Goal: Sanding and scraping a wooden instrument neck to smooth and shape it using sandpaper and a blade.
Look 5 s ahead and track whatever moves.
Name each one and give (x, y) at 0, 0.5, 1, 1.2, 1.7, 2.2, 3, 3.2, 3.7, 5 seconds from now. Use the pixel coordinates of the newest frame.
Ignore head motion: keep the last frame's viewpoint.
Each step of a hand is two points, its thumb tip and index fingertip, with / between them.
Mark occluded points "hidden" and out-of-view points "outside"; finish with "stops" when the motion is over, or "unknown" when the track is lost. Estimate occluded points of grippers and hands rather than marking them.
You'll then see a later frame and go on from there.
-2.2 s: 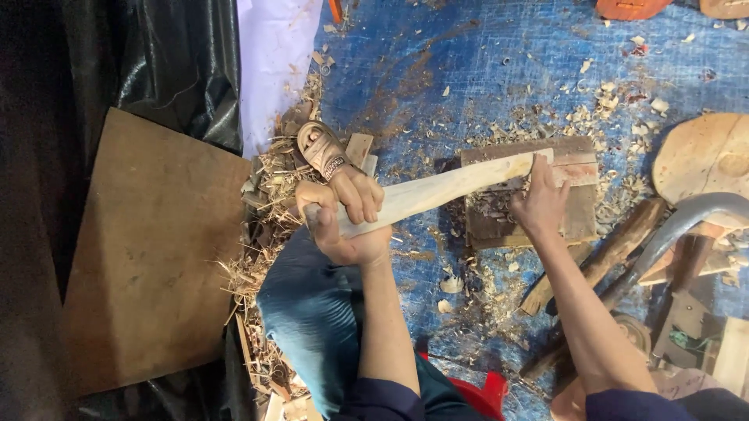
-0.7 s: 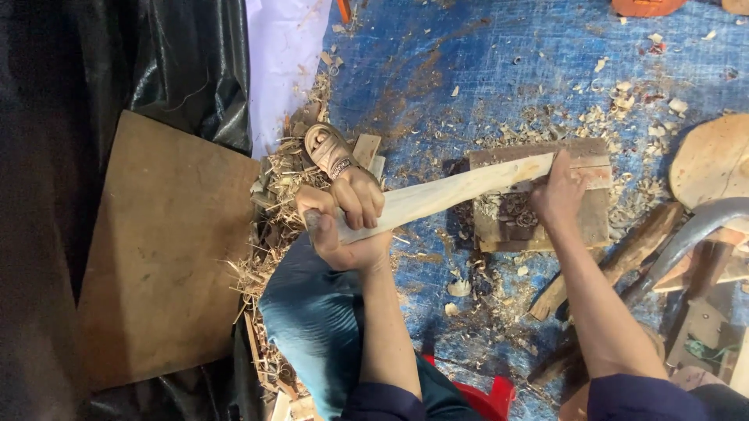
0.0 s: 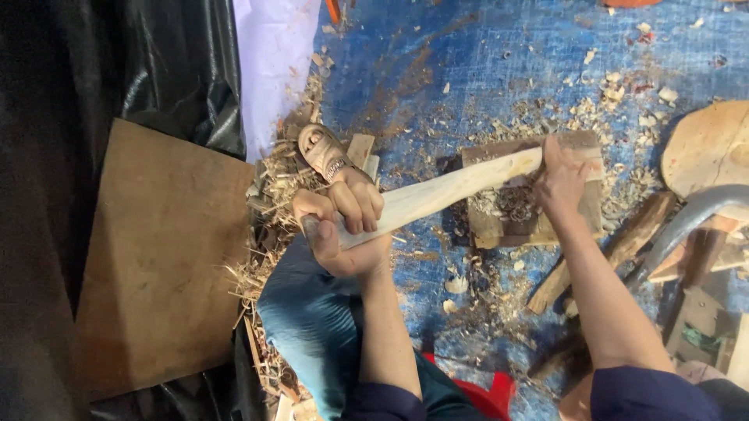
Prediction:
pale wooden instrument neck: (431, 194) (429, 197) (425, 196) (427, 195) (429, 194) (421, 197) (423, 205) (423, 205) (417, 210) (446, 222)
small dark red sandpaper: hidden (552, 149) (544, 155) (540, 156) (528, 158) hidden hidden hidden hidden hidden
left hand: (319, 221)/(325, 225) (316, 223)/(321, 225) (315, 223)/(320, 226) (313, 224)/(321, 226) (311, 218)/(321, 224) (312, 219)/(326, 227) (319, 226)/(327, 233) (319, 223)/(329, 233) (313, 221)/(326, 229) (323, 237)/(356, 190)
right hand: (550, 169)/(548, 133) (560, 164)/(554, 138) (546, 182)/(538, 160) (548, 166)/(547, 163) (532, 182)/(529, 144) (497, 183)/(479, 151) (532, 174)/(522, 139) (499, 186)/(484, 150) (477, 200)/(457, 169) (403, 254)/(376, 219)

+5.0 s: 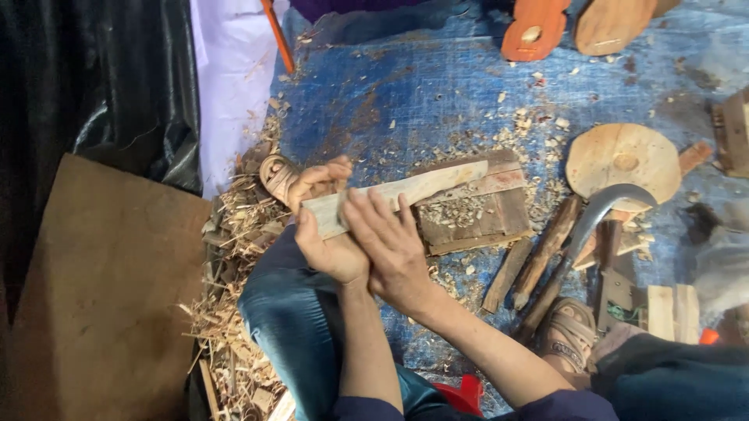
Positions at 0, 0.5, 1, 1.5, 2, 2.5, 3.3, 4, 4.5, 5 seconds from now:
pale wooden instrument neck: (400, 192) (413, 192) (418, 192) (412, 198) (399, 190) (414, 176) (383, 179) (386, 183) (383, 184) (399, 176)
small dark red sandpaper: hidden hidden hidden hidden (417, 181) (464, 218) (512, 216) (577, 196) (567, 182) (567, 182)
left hand: (302, 212)/(326, 175) (310, 207)/(318, 145) (315, 208)/(325, 136) (312, 220)/(323, 142) (297, 217)/(289, 146) (305, 212)/(340, 165) (409, 168)/(386, 151) (410, 170)/(397, 166) (408, 170)/(399, 165) (387, 165)/(362, 155)
right hand: (367, 240)/(343, 206) (365, 238)/(332, 213) (366, 232)/(331, 204) (394, 220)/(366, 193) (420, 195)/(419, 167) (472, 228)/(467, 205) (524, 222)/(526, 211) (581, 198)/(602, 197) (558, 268)/(578, 265) (570, 248)/(582, 255)

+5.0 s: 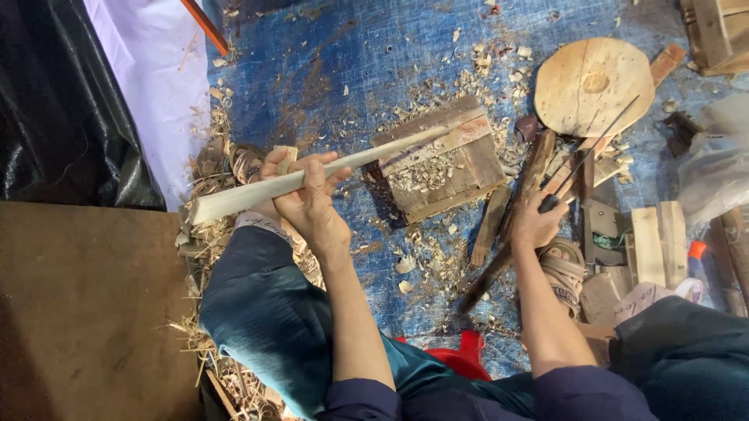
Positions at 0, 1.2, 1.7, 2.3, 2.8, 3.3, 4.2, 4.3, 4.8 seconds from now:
pale wooden instrument neck: (330, 167) (279, 91) (288, 92) (291, 93) (293, 89) (250, 95) (194, 169) (193, 173) (187, 189)
curved sickle blade with long handle: (541, 210) (451, 202) (433, 208) (425, 211) (432, 210) (427, 208) (412, 209) (414, 209) (444, 195)
left hand: (311, 159)/(282, 152) (265, 67)/(260, 65) (261, 61)/(267, 60) (257, 62)/(261, 61) (257, 57)/(258, 56) (270, 75)/(305, 98) (205, 136)/(250, 150) (203, 136)/(251, 149) (183, 156)/(227, 166)
right hand: (540, 195)/(552, 200) (441, 202)/(445, 204) (427, 209)/(427, 202) (423, 210)/(419, 204) (430, 210)/(426, 204) (422, 210)/(422, 202) (411, 215)/(409, 201) (412, 214)/(409, 201) (439, 197)/(439, 191)

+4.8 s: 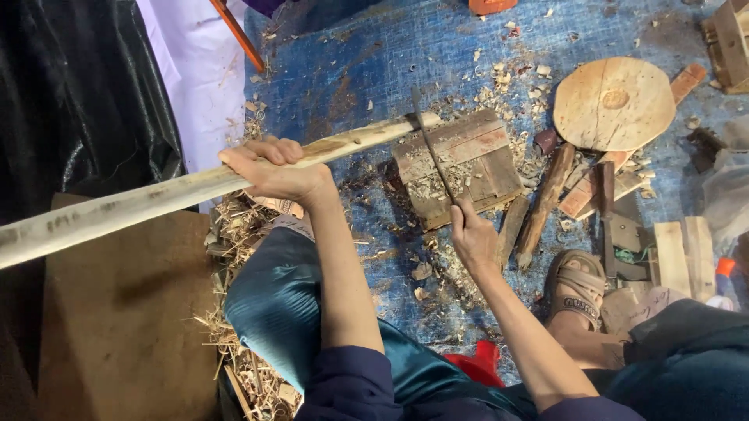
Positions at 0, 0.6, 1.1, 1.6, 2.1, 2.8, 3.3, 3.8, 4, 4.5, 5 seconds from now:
pale wooden instrument neck: (222, 179) (250, 180) (302, 164) (373, 151) (392, 133) (400, 140) stops
curved sickle blade with long handle: (455, 206) (463, 206) (536, 215) (542, 225) (526, 216) (505, 234) stops
round wooden disc: (614, 103) (614, 103) (614, 103) (614, 103) (614, 103) (603, 91) (591, 107) (492, 131) (452, 180) (438, 194) (444, 200)
left hand: (222, 151)/(258, 162) (216, 161)/(257, 166) (281, 148)/(302, 149) (334, 149)/(339, 159) (388, 144)/(384, 144) (427, 158)/(420, 136) (463, 239)/(476, 224) (407, 187)/(392, 172) (410, 191)/(390, 182) (397, 244)/(409, 245) (400, 245)/(422, 239)
right hand: (450, 208)/(450, 203) (449, 206)/(449, 200) (530, 210)/(535, 209) (537, 226)/(553, 223) (546, 206)/(560, 205) (597, 119)/(583, 116) (609, 131)/(598, 132) (527, 166)/(523, 163) (494, 200)/(495, 204) (543, 157)/(546, 153) (530, 164)/(537, 158)

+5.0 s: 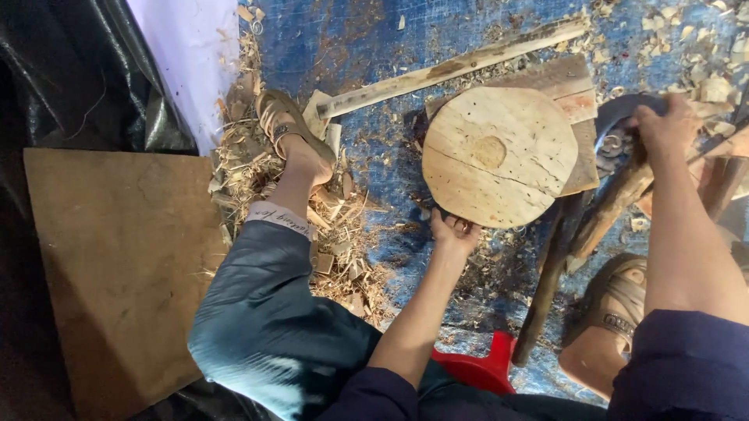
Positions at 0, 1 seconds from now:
left hand: (432, 212)/(460, 206) (439, 227)/(440, 225)
right hand: (637, 116)/(653, 107) (691, 222)/(734, 215)

